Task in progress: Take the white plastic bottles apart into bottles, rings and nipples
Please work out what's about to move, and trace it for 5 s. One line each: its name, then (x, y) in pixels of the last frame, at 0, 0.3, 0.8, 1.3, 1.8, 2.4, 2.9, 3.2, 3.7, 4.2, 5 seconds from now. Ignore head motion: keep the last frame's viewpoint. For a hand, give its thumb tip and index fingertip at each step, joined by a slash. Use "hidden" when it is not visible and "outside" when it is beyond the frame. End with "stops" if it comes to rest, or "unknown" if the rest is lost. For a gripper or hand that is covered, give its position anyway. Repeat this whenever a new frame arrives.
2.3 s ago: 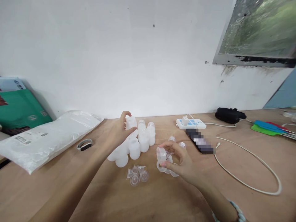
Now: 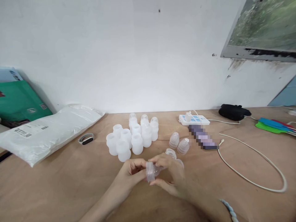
translucent screw ring: (150, 171) (152, 174) (172, 139) (166, 143) (166, 144) (164, 145) (162, 148) (157, 157) (159, 150) (162, 153) (162, 153)
clear silicone nipple: (158, 170) (160, 170) (144, 156) (136, 159) (141, 160) hidden hidden hidden hidden hidden hidden
clear domed bottle cap: (146, 126) (146, 126) (146, 126) (146, 126) (146, 126) (146, 126) (146, 126) (146, 126) (146, 126) (146, 126) (153, 128)
left hand: (156, 171)/(151, 180) (156, 174)/(150, 182) (140, 157)/(137, 167) (129, 159)/(128, 166) (133, 157)/(133, 165) (133, 160)/(137, 167) (136, 164)/(137, 171) (135, 166)/(134, 174) (136, 163)/(139, 167) (137, 161)/(139, 164) (134, 156)/(140, 154)
right hand: (151, 183)/(151, 166) (151, 188)/(151, 167) (172, 139)/(171, 135) (166, 147)/(165, 138) (165, 147)/(165, 139) (164, 149)/(163, 140) (163, 151)/(159, 142) (159, 160)/(156, 157) (165, 152)/(154, 148) (161, 153)/(163, 157) (151, 132)/(151, 126)

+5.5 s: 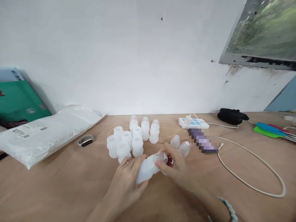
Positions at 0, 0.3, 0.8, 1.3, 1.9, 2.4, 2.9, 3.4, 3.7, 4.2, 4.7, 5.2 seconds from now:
white plastic bottle: (145, 171) (144, 195) (145, 189) (146, 186) (142, 201) (143, 194) (142, 200) (143, 200) (144, 196) (160, 163) (148, 141) (147, 140)
translucent screw ring: (156, 162) (162, 169) (156, 170) (158, 169) (162, 175) (159, 169) (163, 176) (162, 174) (167, 164) (179, 155) (152, 140) (153, 164)
clear silicone nipple: (162, 158) (167, 162) (162, 163) (163, 162) (167, 171) (164, 165) (168, 171) (171, 164) (173, 160) (183, 152) (154, 138) (158, 163)
clear domed bottle cap: (161, 158) (168, 161) (192, 137) hidden hidden hidden hidden hidden hidden hidden hidden hidden
left hand: (146, 172)/(151, 159) (154, 216)/(159, 194) (156, 201)/(157, 181) (159, 195)/(158, 173) (155, 207)/(158, 192) (159, 196)/(157, 183) (156, 202)/(157, 189) (159, 199)/(158, 190) (157, 194)/(158, 186) (154, 177)/(162, 171) (163, 199)/(169, 186) (149, 163)/(156, 164)
right hand: (155, 162)/(161, 161) (167, 158)/(167, 155) (192, 136)/(188, 134) (178, 134)/(173, 137) (156, 192)/(153, 173) (159, 184)/(150, 163) (165, 195)/(158, 178) (155, 173)/(153, 175) (167, 173)/(164, 160) (173, 157)/(170, 155) (148, 145)/(149, 141) (152, 172)/(154, 159)

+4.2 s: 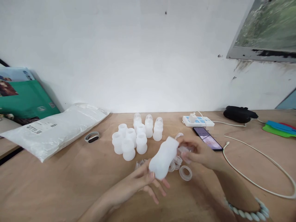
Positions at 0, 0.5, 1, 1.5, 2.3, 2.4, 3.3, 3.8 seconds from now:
white plastic bottle: (163, 159) (151, 138) stops
translucent screw ring: (183, 152) (156, 137) (156, 160) (154, 167) (179, 138) (174, 144) hidden hidden
clear silicone nipple: (186, 149) (157, 135) (161, 159) (159, 165) (156, 164) (159, 168) (156, 164) (159, 163)
left hand: (158, 173)/(166, 167) (167, 194)/(172, 182) (153, 159)/(159, 160) (158, 162)/(158, 171) (154, 162)/(153, 169) (154, 164)/(155, 173) (149, 161)/(155, 161) (151, 164)/(155, 163)
right hand: (177, 154)/(174, 151) (151, 141)/(152, 138) (156, 168)/(158, 155) (154, 175)/(156, 171) (179, 139)/(179, 132) (174, 146)/(171, 141) (168, 152)/(164, 153) (164, 132)/(159, 123)

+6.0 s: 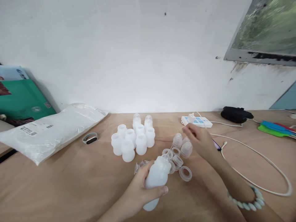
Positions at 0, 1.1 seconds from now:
clear domed bottle cap: (186, 131) (191, 138)
left hand: (167, 190)/(164, 170) (156, 193)/(162, 178)
right hand: (182, 128)/(187, 138) (165, 182)/(155, 150)

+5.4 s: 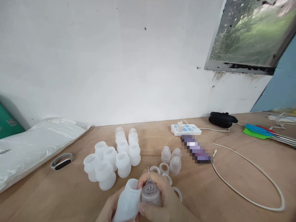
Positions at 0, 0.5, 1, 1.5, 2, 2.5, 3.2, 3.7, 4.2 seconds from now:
white plastic bottle: hidden hidden (136, 192) (156, 153) (147, 149) (144, 148) stops
translucent screw ring: (151, 196) (152, 193) (162, 178) (175, 164) (152, 148) (152, 148) (138, 196) (136, 199) (131, 211)
clear silicone nipple: (150, 186) (151, 184) (163, 170) (177, 159) (153, 143) (153, 142) (144, 190) (143, 194) (138, 208)
right hand: (138, 214)/(140, 191) (136, 208)/(142, 189) (151, 182)/(152, 175) (167, 159)/(168, 155) (151, 149)/(150, 146) (146, 148)/(147, 144) (128, 213)/(136, 191) (124, 218)/(138, 205) outside/(126, 221)

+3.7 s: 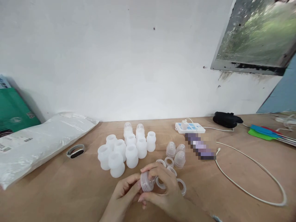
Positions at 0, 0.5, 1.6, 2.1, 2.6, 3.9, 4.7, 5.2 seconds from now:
translucent screw ring: (146, 182) (143, 191) (160, 161) (161, 165) (163, 168) (164, 172) stops
clear silicone nipple: (152, 179) (149, 189) (140, 169) (149, 186) (153, 197) hidden hidden hidden
left hand: (145, 182)/(151, 186) (148, 184)/(149, 188) (136, 169)/(136, 179) (143, 184)/(147, 184) (139, 180)/(145, 181) (150, 199)/(157, 195) (150, 190)/(156, 188) (148, 193)/(157, 185)
right hand: (136, 197)/(148, 187) (133, 213)/(140, 198) (156, 164)/(153, 157) (161, 165)/(156, 160) (159, 171)/(158, 166) (200, 139)/(201, 143) (204, 145)/(205, 150) (200, 146)/(201, 149)

